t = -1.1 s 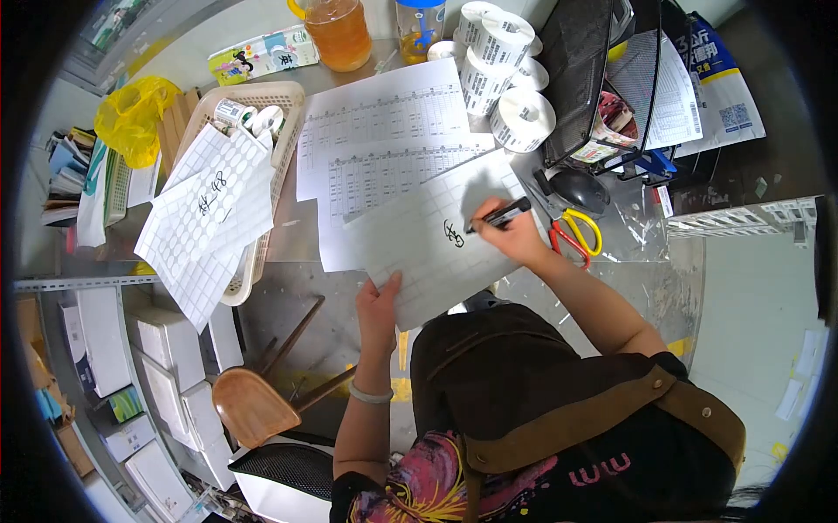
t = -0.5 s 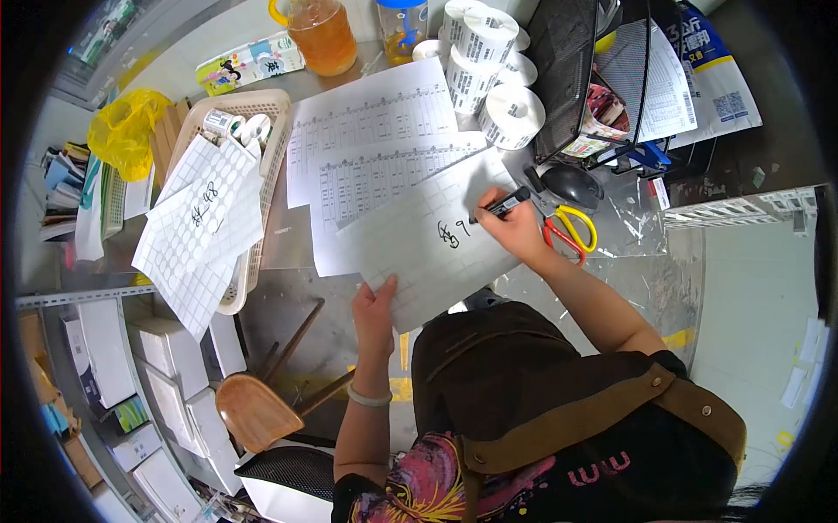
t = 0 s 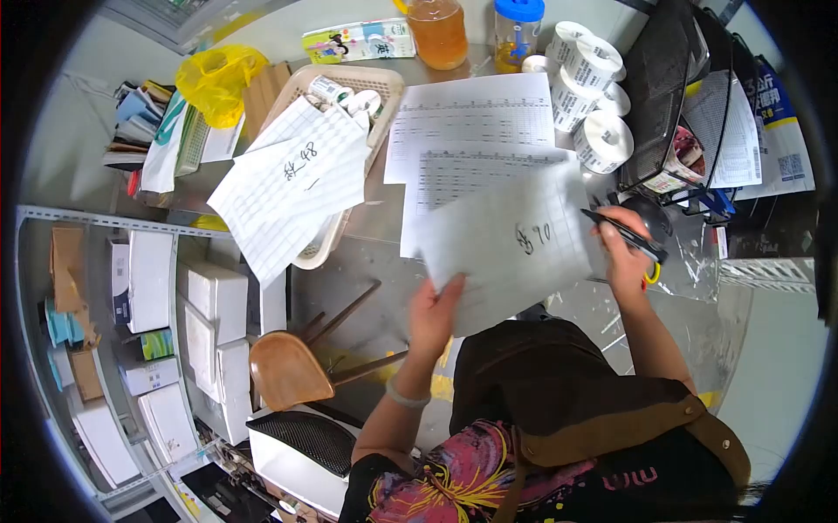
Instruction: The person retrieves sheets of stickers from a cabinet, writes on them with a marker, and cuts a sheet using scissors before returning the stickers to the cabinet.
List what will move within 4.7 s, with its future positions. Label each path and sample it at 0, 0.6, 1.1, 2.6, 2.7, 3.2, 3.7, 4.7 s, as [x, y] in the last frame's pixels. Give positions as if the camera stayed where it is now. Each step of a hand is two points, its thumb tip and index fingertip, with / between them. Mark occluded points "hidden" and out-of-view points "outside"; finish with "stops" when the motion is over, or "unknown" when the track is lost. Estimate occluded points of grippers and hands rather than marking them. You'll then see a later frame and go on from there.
black marker: [626, 233] [568, 283] [563, 294] [752, 453] [749, 440] hidden [760, 337] [754, 328]
white sticker sheet marked 90: [504, 246] [282, 188] [294, 194] hidden hidden hidden hidden hidden
left hand: [454, 279]/[453, 272] [244, 239]/[241, 230] [401, 289]/[404, 278] [754, 328]/[750, 321] [749, 301]/[746, 298] [749, 320]/[751, 319] [739, 354]/[739, 355] [749, 321]/[754, 320]
right hand: [604, 225]/[602, 213] [546, 284]/[547, 268] [542, 307]/[548, 283] [756, 438]/[763, 433] [751, 427]/[760, 421] unknown

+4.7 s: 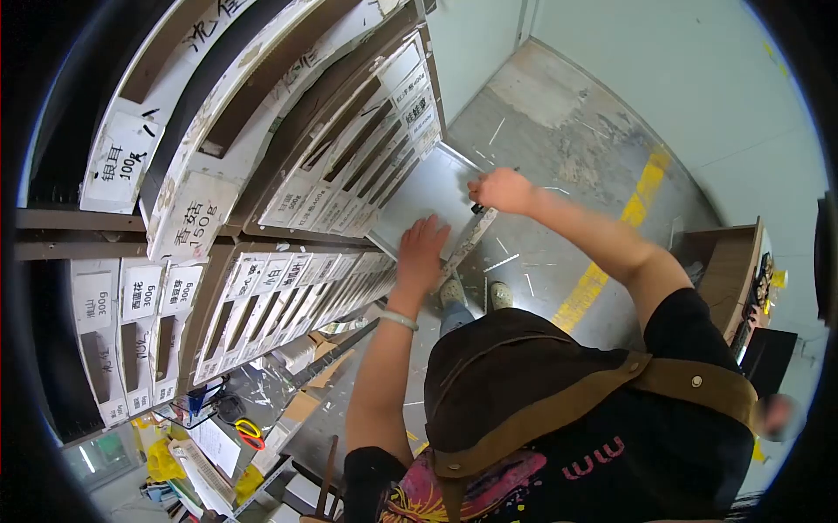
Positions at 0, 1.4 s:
black marker: [482, 204] [528, 204]
blank white sticker sheet: [429, 207] [447, 239]
left hand: [434, 247]/[444, 228] [398, 257]/[396, 232]
right hand: [486, 198]/[482, 196] [529, 202]/[525, 195]

